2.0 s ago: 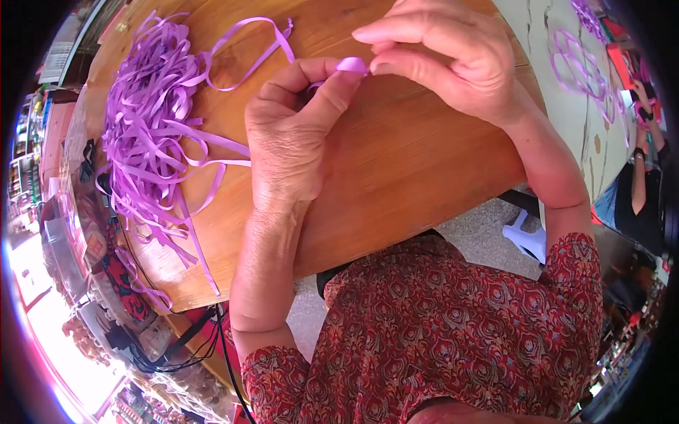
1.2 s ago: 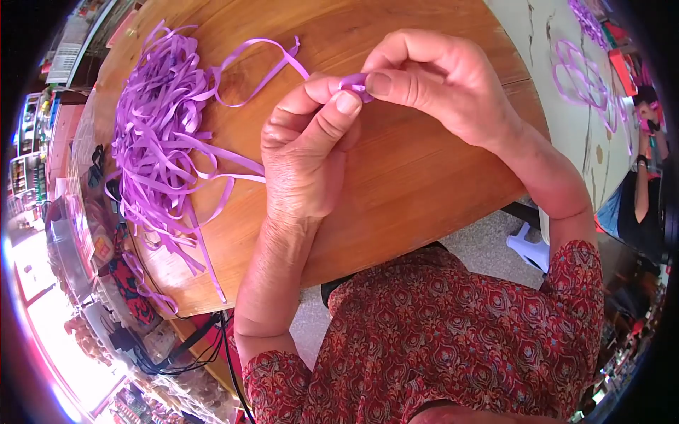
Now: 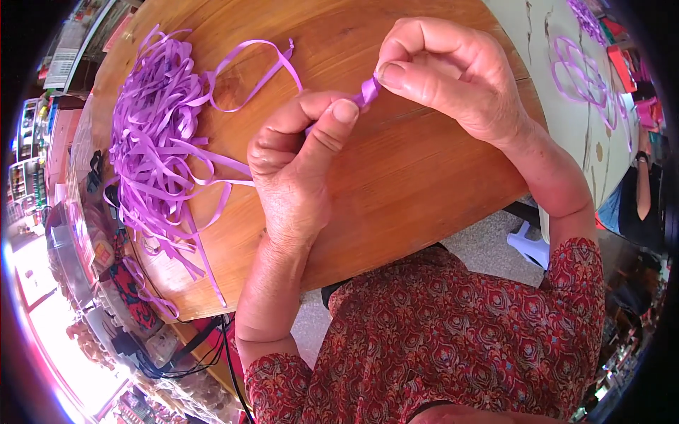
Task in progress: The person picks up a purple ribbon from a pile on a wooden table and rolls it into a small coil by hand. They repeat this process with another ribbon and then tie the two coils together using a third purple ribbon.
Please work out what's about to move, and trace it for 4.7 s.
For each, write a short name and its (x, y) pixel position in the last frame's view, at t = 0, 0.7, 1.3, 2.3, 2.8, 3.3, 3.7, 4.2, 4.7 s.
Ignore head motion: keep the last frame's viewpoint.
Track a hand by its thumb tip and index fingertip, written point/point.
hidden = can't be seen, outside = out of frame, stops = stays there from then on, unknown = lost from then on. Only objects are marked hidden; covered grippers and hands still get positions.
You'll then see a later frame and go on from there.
purple ribbon: (366, 93) (367, 98) (359, 90) (292, 114) (334, 97) (333, 73) (336, 123) (363, 94) (361, 82)
left hand: (345, 106)/(348, 102) (340, 113)/(344, 114) (326, 102)/(327, 100) (242, 80)/(239, 71) (277, 80)/(282, 56) (319, 90)/(318, 71) (342, 135)/(343, 121) (195, 201)/(195, 194) (141, 238)/(144, 231)
right hand: (390, 74)/(386, 77) (403, 110)/(378, 33) (416, 81)/(414, 66) (358, 6)/outside outside (361, 93)/(335, 49) (367, 136)/(342, 111) (549, 59)/(544, 46) (593, 52)/(584, 37)

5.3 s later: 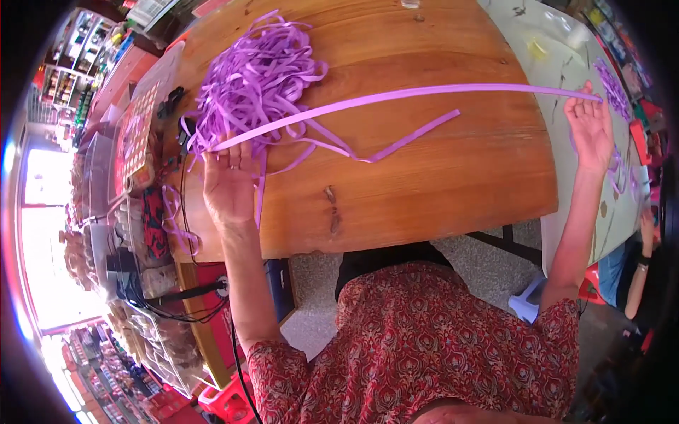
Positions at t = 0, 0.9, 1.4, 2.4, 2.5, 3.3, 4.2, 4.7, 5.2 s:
purple ribbon: (403, 93) (411, 171) (412, 161) (399, 144) (398, 142) (397, 143) (406, 132) (403, 137) (420, 125)
left hand: (203, 155)/(210, 141) (324, 156)/(332, 137) (384, 174)/(396, 166) (388, 153)/(386, 144) (385, 151)/(382, 140) (406, 151)/(399, 133) (407, 143)/(404, 124) (407, 148)/(406, 144) (396, 144)/(407, 139)
right hand: (602, 100)/(597, 89) (475, 123)/(465, 96) (402, 196)/(388, 142) (405, 164)/(388, 126) (407, 162)/(389, 121) (419, 142)/(412, 121) (422, 136)/(419, 118) (427, 136)/(421, 124) (432, 124)/(418, 111)

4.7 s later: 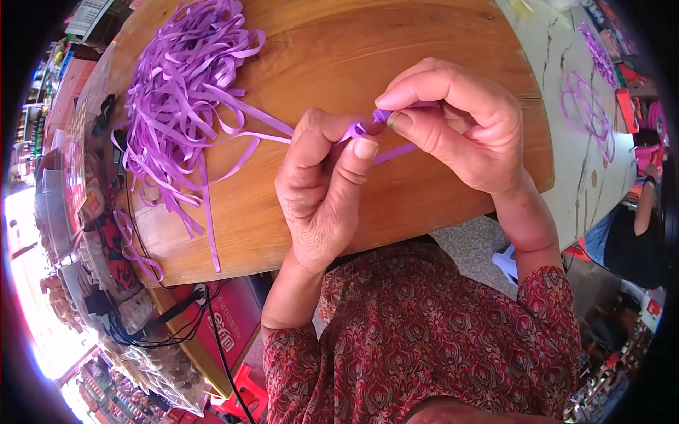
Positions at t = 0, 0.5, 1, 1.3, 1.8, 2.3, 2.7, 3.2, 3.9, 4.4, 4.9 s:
purple ribbon: (366, 125) (388, 104) (355, 144) (346, 149) (380, 126) (438, 162) (407, 196) (401, 195) (393, 181) stops
left hand: (372, 139)/(370, 133) (357, 134)/(371, 125) (372, 133)/(363, 104) (361, 134)/(351, 110) (357, 149)/(350, 119) (289, 137)/(277, 85) (337, 154)/(333, 116) (346, 141)/(350, 119) (352, 133)/(358, 113) (369, 136)/(371, 125) (367, 135)/(369, 136)
right hand: (400, 120)/(390, 106) (407, 103)/(385, 87) (393, 120)/(372, 81) (383, 157)/(370, 108) (439, 120)/(410, 105) (602, 68)/(584, 33) (437, 112)/(415, 71) (401, 129)/(390, 110) (397, 115)/(390, 102) (395, 123)/(389, 108) (392, 141)/(384, 116)

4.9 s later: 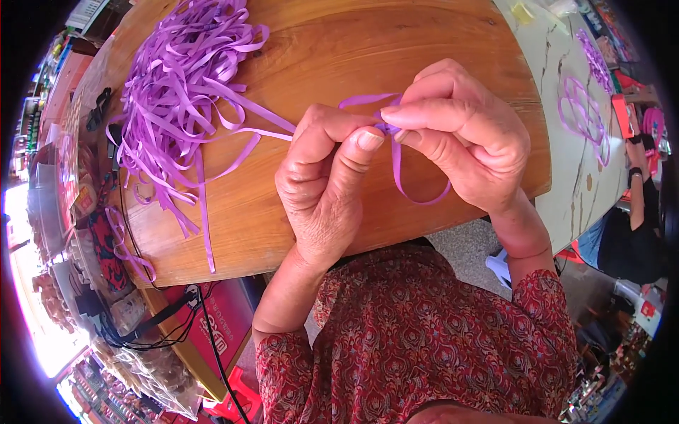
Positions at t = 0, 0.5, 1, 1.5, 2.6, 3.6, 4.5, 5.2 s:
purple ribbon: (400, 185) (400, 193) (370, 151) (392, 186) (388, 190) (412, 185) (411, 203) (412, 194)
left hand: (374, 135)/(376, 136) (375, 148)/(377, 152) (369, 146)/(369, 159) (363, 147)/(359, 164) (358, 131)/(367, 136) (390, 139)/(383, 128) (405, 173)/(396, 160) (406, 141)/(395, 129)
right hand: (400, 141)/(394, 116) (395, 153)/(395, 129) (395, 143)/(402, 128) (380, 156)/(386, 134) (387, 144)/(384, 114) (404, 138)/(403, 104) (415, 171)/(425, 154) (418, 139)/(411, 121)

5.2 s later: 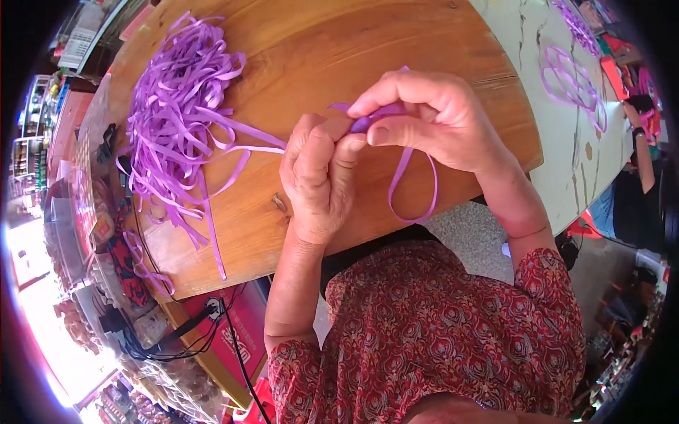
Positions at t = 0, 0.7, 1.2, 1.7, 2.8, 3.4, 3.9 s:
purple ribbon: (395, 182) (431, 105) (584, 92) hidden hidden hidden hidden
purple ribbon: (263, 137) (263, 137) (263, 137) (263, 137) (406, 163) (348, 175) (392, 114)
left hand: (367, 133)/(355, 124) (332, 111)/(323, 87) (329, 108)/(328, 100) (279, 101)/(269, 89) (291, 95)/(277, 76) (444, 87)/(445, 77) (355, 81)/(354, 61)
right hand: (373, 129)/(364, 114) (509, 41)/(499, 30) (619, 89)/(626, 81) (412, 118)/(407, 105) (509, 89)/(497, 84) (472, 96)/(459, 79) (435, 87)/(428, 78)

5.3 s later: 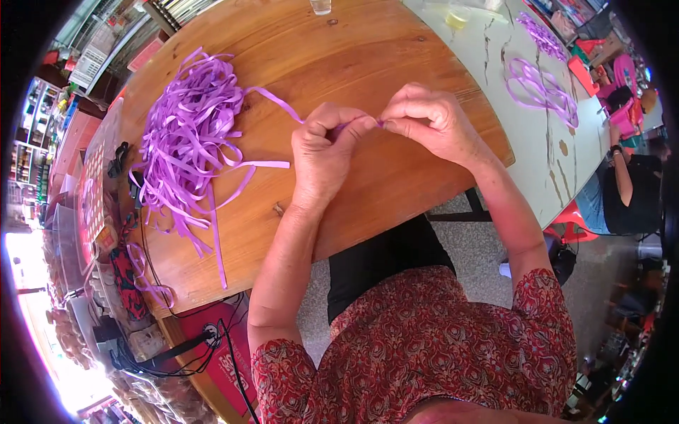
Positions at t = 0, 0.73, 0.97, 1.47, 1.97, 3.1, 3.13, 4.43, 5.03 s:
purple ribbon: (378, 123) (353, 86) (345, 94) (346, 99) (348, 112) (347, 99) (347, 99) (363, 102) (379, 124)
left hand: (367, 121)/(365, 123) (344, 104)/(342, 103) (342, 104)/(342, 102) (346, 103)/(349, 105) (347, 109)/(350, 113) (346, 103)/(345, 101) (345, 104)/(345, 102) (347, 110)/(345, 108) (358, 113)/(357, 110)
right hand: (392, 125)/(387, 121) (379, 98)/(355, 83) (360, 106)/(344, 87) (361, 108)/(352, 95) (370, 117)/(351, 103) (361, 99)/(357, 95) (361, 99)/(357, 96) (384, 106)/(369, 86) (394, 135)/(381, 128)

